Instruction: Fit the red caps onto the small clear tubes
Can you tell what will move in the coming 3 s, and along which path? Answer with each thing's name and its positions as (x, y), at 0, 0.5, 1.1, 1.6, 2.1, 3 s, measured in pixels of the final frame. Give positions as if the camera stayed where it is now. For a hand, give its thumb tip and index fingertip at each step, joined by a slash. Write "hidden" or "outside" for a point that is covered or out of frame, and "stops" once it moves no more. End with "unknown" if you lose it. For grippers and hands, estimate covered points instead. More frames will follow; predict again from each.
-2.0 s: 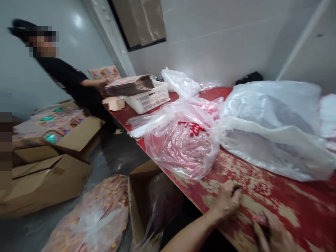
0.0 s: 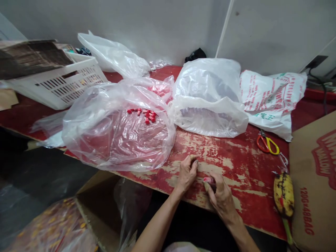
small clear tube with red cap: (208, 181) (214, 176) (213, 181) (209, 185) (212, 184) (217, 182)
right hand: (207, 183)/(206, 174) (219, 175)/(218, 168) (210, 181)/(212, 174) (207, 188)/(209, 176) unknown

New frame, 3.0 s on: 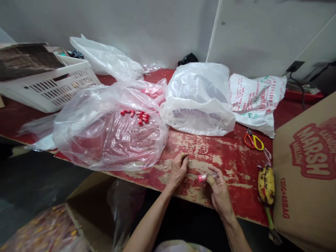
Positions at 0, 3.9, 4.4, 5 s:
small clear tube with red cap: (206, 177) hidden hidden (198, 182)
clear plastic liner bag holding capped tubes: (125, 206) (110, 217) (111, 216) (112, 215)
left hand: (187, 158)/(189, 156) (62, 247)/(59, 246) unknown

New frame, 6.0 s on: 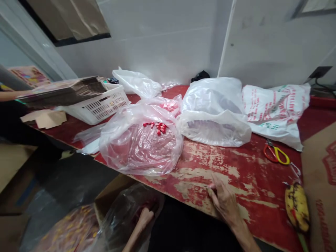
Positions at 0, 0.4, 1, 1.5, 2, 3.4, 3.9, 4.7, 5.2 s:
small clear tube with red cap: (213, 187) (218, 185) (215, 187) (213, 189) (213, 187) (205, 188) (205, 189) (205, 191) (211, 186)
clear plastic liner bag holding capped tubes: (131, 213) (132, 212) (133, 213) (131, 213) (133, 214) hidden hidden (131, 213) (137, 205)
left hand: (157, 204)/(157, 201) (149, 203)/(151, 206) (145, 203)/(146, 201) (148, 205)/(149, 202) (143, 206)/(143, 204) unknown
right hand: (211, 186)/(211, 174) (223, 180)/(220, 174) (215, 190)/(212, 180) (211, 191)/(214, 180) (215, 186)/(219, 180) (201, 191)/(201, 188) unknown

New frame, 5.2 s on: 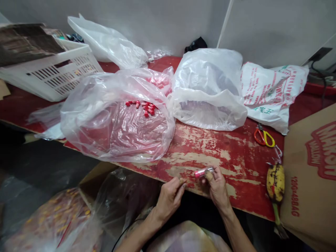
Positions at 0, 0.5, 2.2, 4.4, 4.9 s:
small clear tube with red cap: (204, 172) (203, 174) (184, 171) hidden hidden
clear plastic liner bag holding capped tubes: (123, 200) (123, 200) (122, 200) (121, 202) (126, 191)
left hand: (184, 184)/(188, 186) (189, 187)/(190, 191) (158, 196)/(157, 191) (144, 203)/(146, 202) (138, 146)/(139, 148)
right hand: (206, 171)/(208, 168) (203, 173)/(205, 170) (183, 170)/(188, 158) (154, 181)/(147, 178) (194, 114)/(191, 114)

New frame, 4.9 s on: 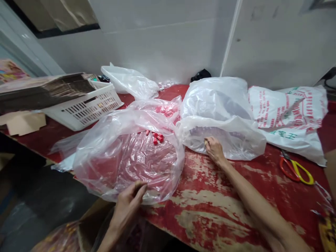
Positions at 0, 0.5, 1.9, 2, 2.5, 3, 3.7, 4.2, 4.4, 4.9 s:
small clear tube: hidden hidden (247, 216) (247, 217) (250, 210) (242, 211) (242, 213) (245, 210) (245, 210) hidden
red cap: hidden hidden (237, 214) (237, 215) (241, 209) (235, 209) (234, 210) (237, 211) (235, 212) (230, 210)
left hand: (148, 185)/(149, 184) (156, 140)/(154, 141) (234, 219)/(226, 201) (233, 219)/(226, 201) (214, 206)/(216, 192) (196, 194)/(199, 188) (196, 194)/(200, 190) stops
right hand: (207, 141)/(203, 141) (195, 128)/(197, 126) (242, 220)/(245, 202) (240, 222)/(244, 205) (240, 213)/(247, 195) (236, 215)/(237, 199) (235, 215)/(236, 201) (246, 207)/(244, 200) (246, 210)/(244, 198) (231, 215)/(228, 203)

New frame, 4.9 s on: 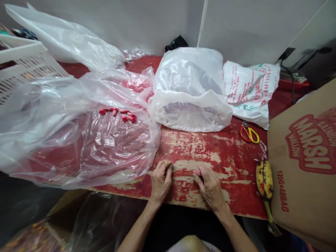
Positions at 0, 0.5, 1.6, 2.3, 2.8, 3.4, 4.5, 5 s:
right hand: (198, 176)/(197, 167) (198, 174)/(198, 163) (207, 168)/(208, 165) (198, 175)/(197, 162) (201, 177)/(199, 169) (202, 174)/(204, 164) (202, 176)/(203, 165) (202, 174)/(205, 162)

